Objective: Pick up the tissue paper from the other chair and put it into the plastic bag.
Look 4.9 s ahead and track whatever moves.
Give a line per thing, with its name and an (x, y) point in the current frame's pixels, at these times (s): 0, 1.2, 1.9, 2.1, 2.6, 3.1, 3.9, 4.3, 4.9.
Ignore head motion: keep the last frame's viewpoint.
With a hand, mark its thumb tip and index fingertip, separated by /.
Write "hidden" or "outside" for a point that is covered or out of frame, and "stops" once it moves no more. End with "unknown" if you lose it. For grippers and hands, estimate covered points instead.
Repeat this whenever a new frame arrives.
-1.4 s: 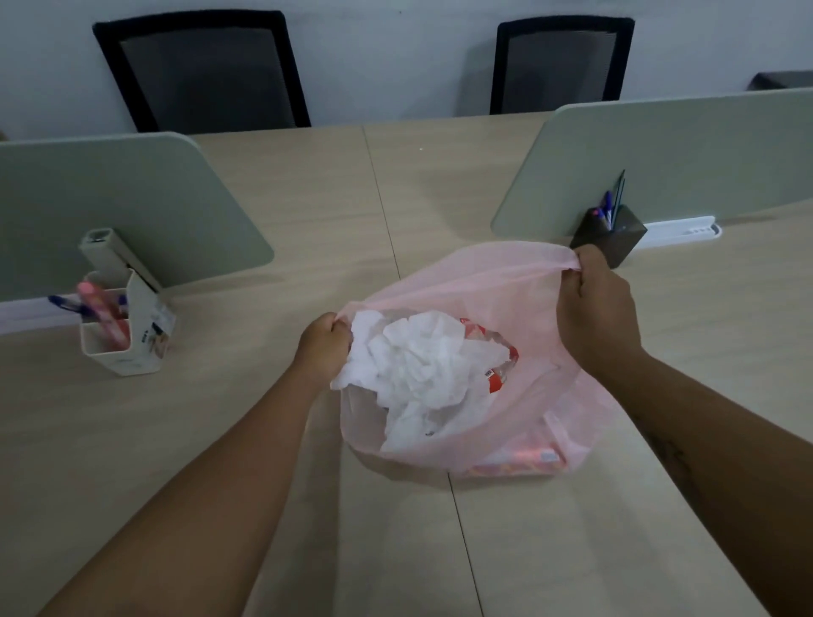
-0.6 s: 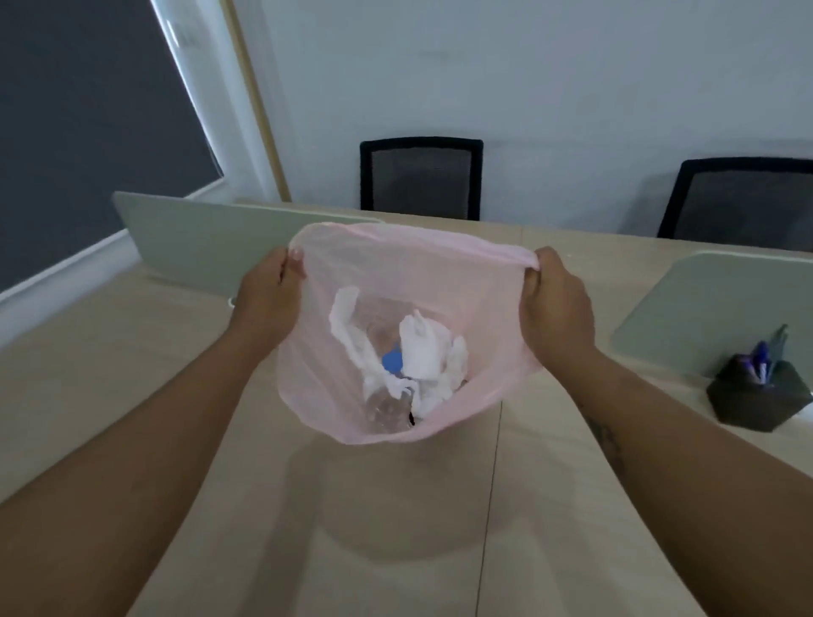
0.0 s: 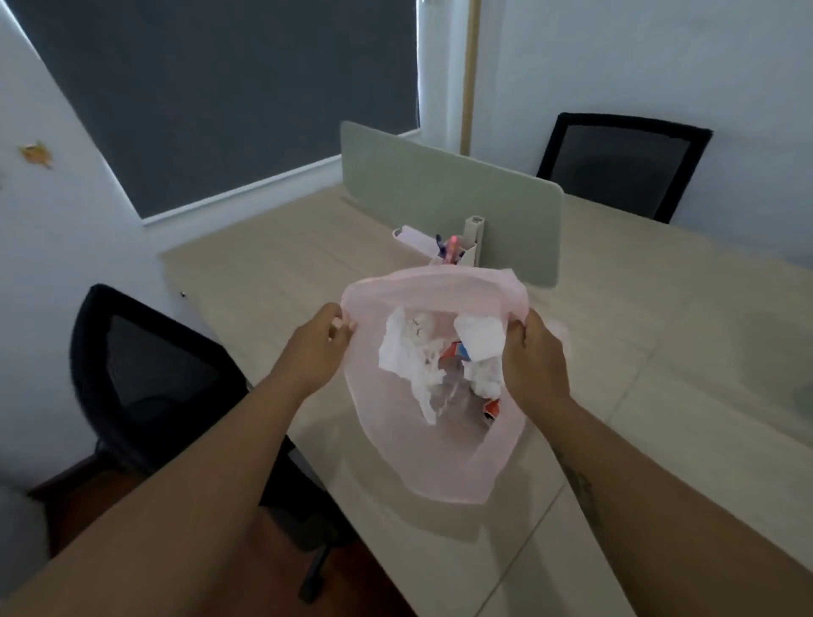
pink plastic bag: (438, 375) (415, 373) (346, 351) (340, 351) (361, 352) (371, 359) (383, 349) (387, 349) (350, 343)
bunch of white tissues: hidden (286, 477) (286, 477) (283, 479) (270, 463) (251, 379) (354, 334) hidden hidden
left hand: (354, 317)/(344, 327) (234, 525)/(229, 503) (312, 480)/(279, 455) (294, 502)/(278, 481) (271, 452)/(281, 459) (253, 383)/(248, 378) (358, 336)/(345, 313) (263, 402)/(256, 385) (286, 441)/(280, 414)
right hand: (514, 316)/(508, 315) (349, 442)/(356, 423) (305, 390)/(307, 371) (303, 390)/(307, 373) (316, 381)/(316, 374) (365, 335)/(359, 350) (431, 298)/(421, 308) (320, 350)/(325, 344) (311, 371)/(320, 360)

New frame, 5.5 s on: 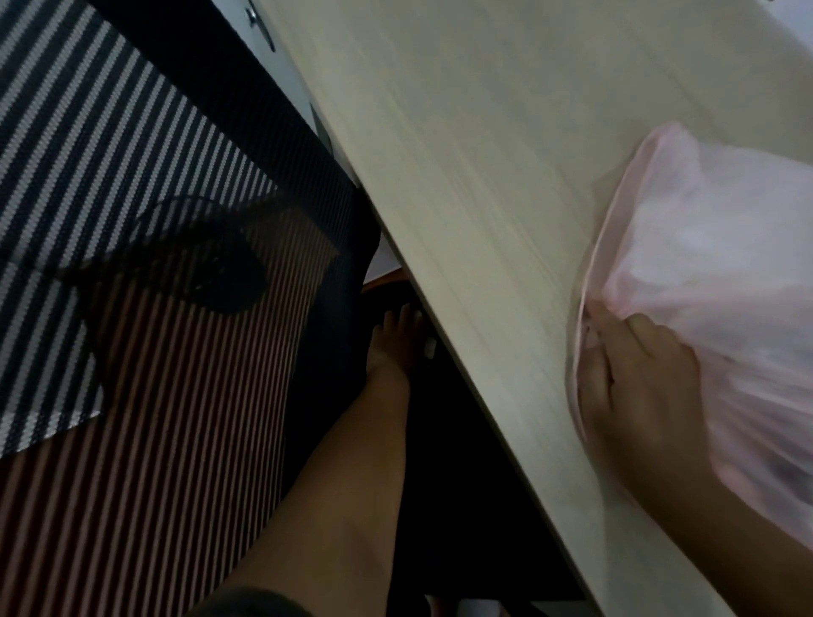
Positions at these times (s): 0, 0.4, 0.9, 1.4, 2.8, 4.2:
pink plastic bag: (724, 305) (708, 307) outside hidden outside hidden
small crumpled white paper: (428, 345) (409, 398) (527, 557) hidden hidden hidden
black mesh office chair: (152, 337) (152, 337) (152, 337) (152, 337) (155, 452) (253, 390)
left hand: (413, 345)/(411, 307) (416, 394)/(410, 387) (499, 446)/(465, 395) outside unknown
right hand: (601, 343)/(599, 304) (603, 340)/(600, 305) outside unknown

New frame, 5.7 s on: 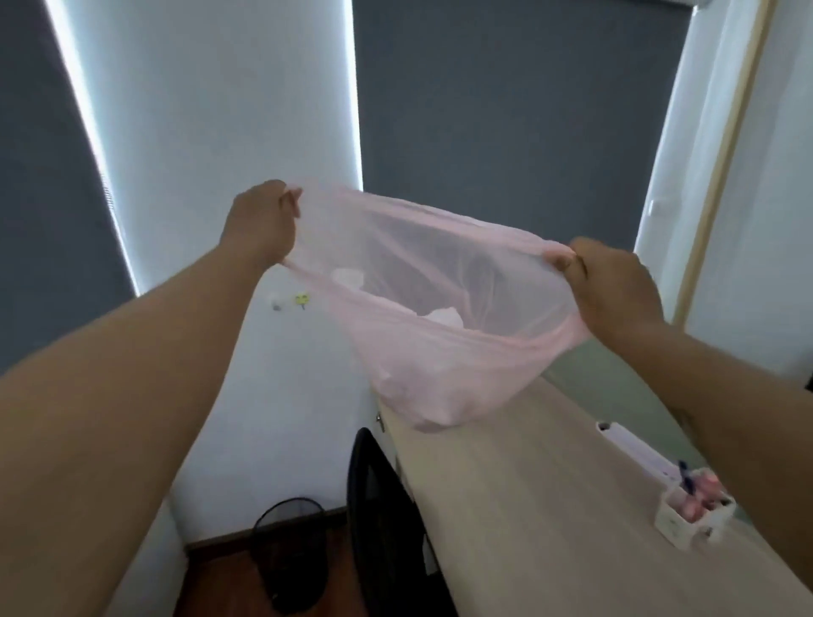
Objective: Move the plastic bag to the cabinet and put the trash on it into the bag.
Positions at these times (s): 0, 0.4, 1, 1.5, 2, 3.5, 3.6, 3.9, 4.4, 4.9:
pink plastic bag: (438, 318) outside outside outside outside outside outside outside outside outside
left hand: (283, 191)/(293, 213) outside outside outside outside outside outside outside outside outside
right hand: (556, 246)/(581, 276) (134, 283)/(160, 305) outside outside outside outside outside outside outside outside

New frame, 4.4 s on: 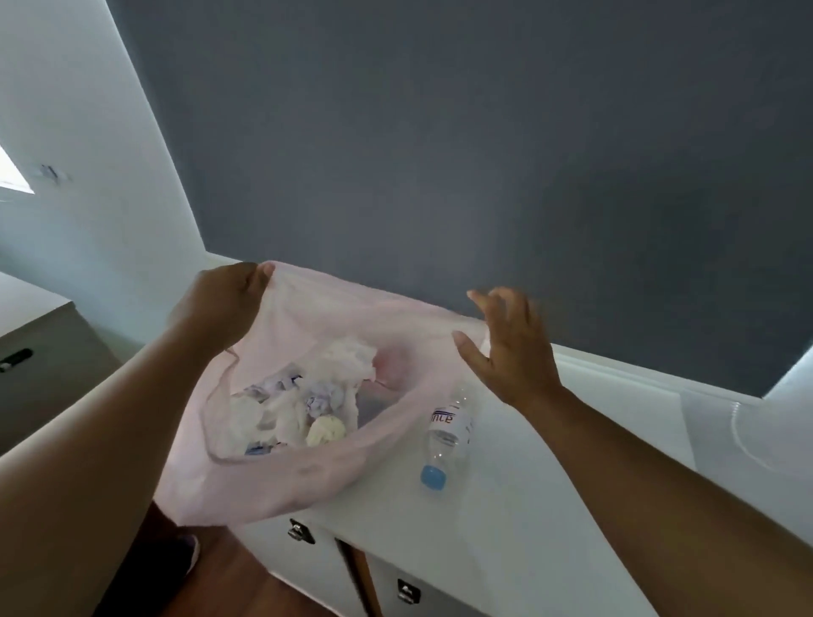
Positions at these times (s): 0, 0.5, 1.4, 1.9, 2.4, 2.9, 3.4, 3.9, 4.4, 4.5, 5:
pink plastic bag: (311, 394) (303, 408) (306, 403) (312, 418) (288, 385) (279, 411) (299, 411) (339, 397) (279, 389) (277, 389) (249, 394)
crumpled cream paper ball: (325, 433) (330, 434) (319, 441) (320, 442) (322, 441) (324, 440) (333, 434) (372, 432) hidden hidden hidden
clear water bottle with light blue cap: (447, 433) (447, 433) (447, 433) (497, 412) (289, 405) (258, 449) (270, 453) hidden hidden hidden hidden
red-labelled bottle with dark blue cap: (396, 433) (396, 433) (396, 433) (396, 433) (396, 433) (396, 433) (424, 382) (511, 335) (327, 362) (286, 351) (256, 373)
left hand: (266, 259)/(257, 294) (262, 287)/(243, 310) (196, 285)/(192, 327) (237, 308)/(230, 339) (147, 264)/(165, 291) (86, 287)/(109, 321) (155, 263)/(165, 299) (308, 202)/(304, 247) (228, 207)/(235, 245) (206, 210)/(218, 247) (120, 252)/(133, 289)
right hand: (459, 330)/(475, 294) (502, 386)/(502, 373) (428, 372)/(445, 326) (472, 440)/(483, 399) (283, 438)/(267, 363) (429, 346)/(428, 314) (427, 371)/(412, 354) (521, 377)/(530, 338) (350, 407)/(367, 361) (319, 390)/(338, 348) (345, 396)/(327, 342)

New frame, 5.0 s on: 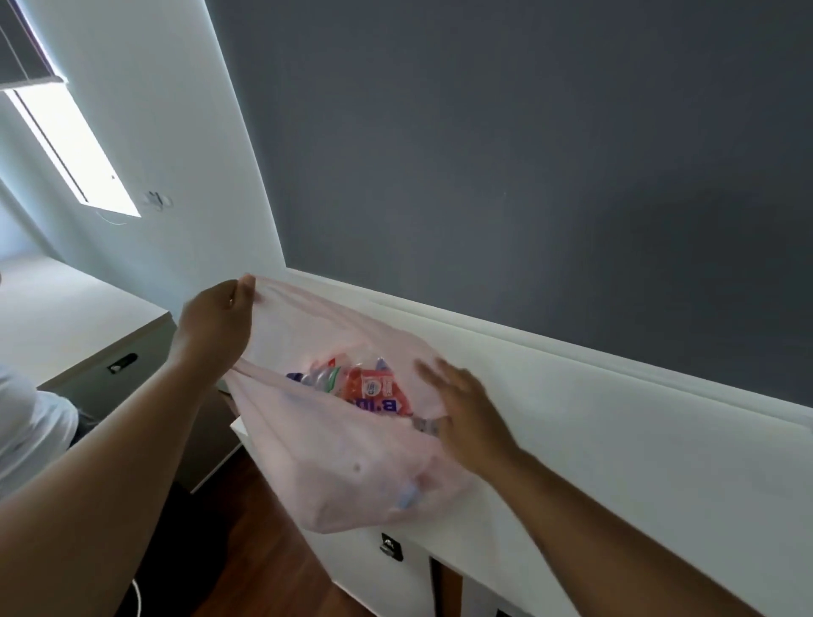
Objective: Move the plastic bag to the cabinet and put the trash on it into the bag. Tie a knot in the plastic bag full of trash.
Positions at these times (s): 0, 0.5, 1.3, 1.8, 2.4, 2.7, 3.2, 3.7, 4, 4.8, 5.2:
pink plastic bag: (349, 407) (342, 419) (366, 409) (330, 401) (533, 342) (644, 346) (601, 355) (568, 364) (574, 381) (573, 379) (565, 390)
clear water bottle with light blue cap: hidden (336, 444) (382, 431) hidden hidden hidden hidden hidden hidden hidden hidden
red-labelled bottle with dark blue cap: (362, 387) (311, 388) (356, 388) (342, 388) hidden hidden hidden hidden hidden hidden hidden
left hand: (247, 271)/(251, 304) (230, 294)/(233, 328) (285, 257)/(299, 283) (268, 295)/(246, 288) (362, 244)/(356, 246) (463, 210)/(480, 202) (452, 209)/(469, 217) (483, 233)/(487, 239) (494, 249)/(483, 249) (507, 258)/(518, 260) (517, 286)/(521, 284)
right hand: (437, 413)/(421, 358) (457, 361)/(467, 323) (389, 312)/(387, 326) (427, 324)/(414, 297) (809, 268)/(796, 280) outside outside/(802, 253) outside/(792, 267) (699, 264)/(691, 264) (737, 261)/(691, 268) (696, 287)/(669, 289)

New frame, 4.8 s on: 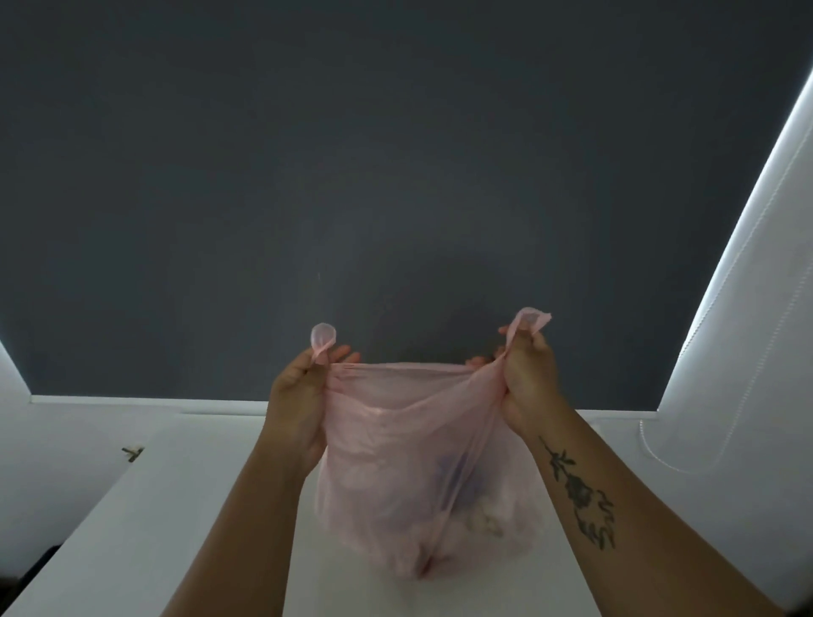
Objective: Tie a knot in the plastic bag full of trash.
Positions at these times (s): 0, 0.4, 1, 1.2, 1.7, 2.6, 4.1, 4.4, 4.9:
pink plastic bag: (426, 464) (421, 479) (421, 475) (424, 478) (425, 480) (426, 489) (433, 496) (434, 497) (440, 504)
left hand: (332, 348)/(344, 346) (350, 374)/(353, 372) (349, 373)/(355, 369) (344, 363)/(358, 367) (363, 377)/(368, 375) (377, 369)/(390, 363) (423, 367)/(420, 358) (423, 363)/(432, 382) (414, 350)/(412, 367)
right hand: (523, 318)/(494, 327) (501, 344)/(482, 347) (488, 348)/(478, 351) (512, 345)/(492, 348) (486, 339)/(468, 353) (493, 355)/(471, 361) (460, 364)/(455, 369) (432, 374)/(426, 380) (473, 354)/(463, 356)

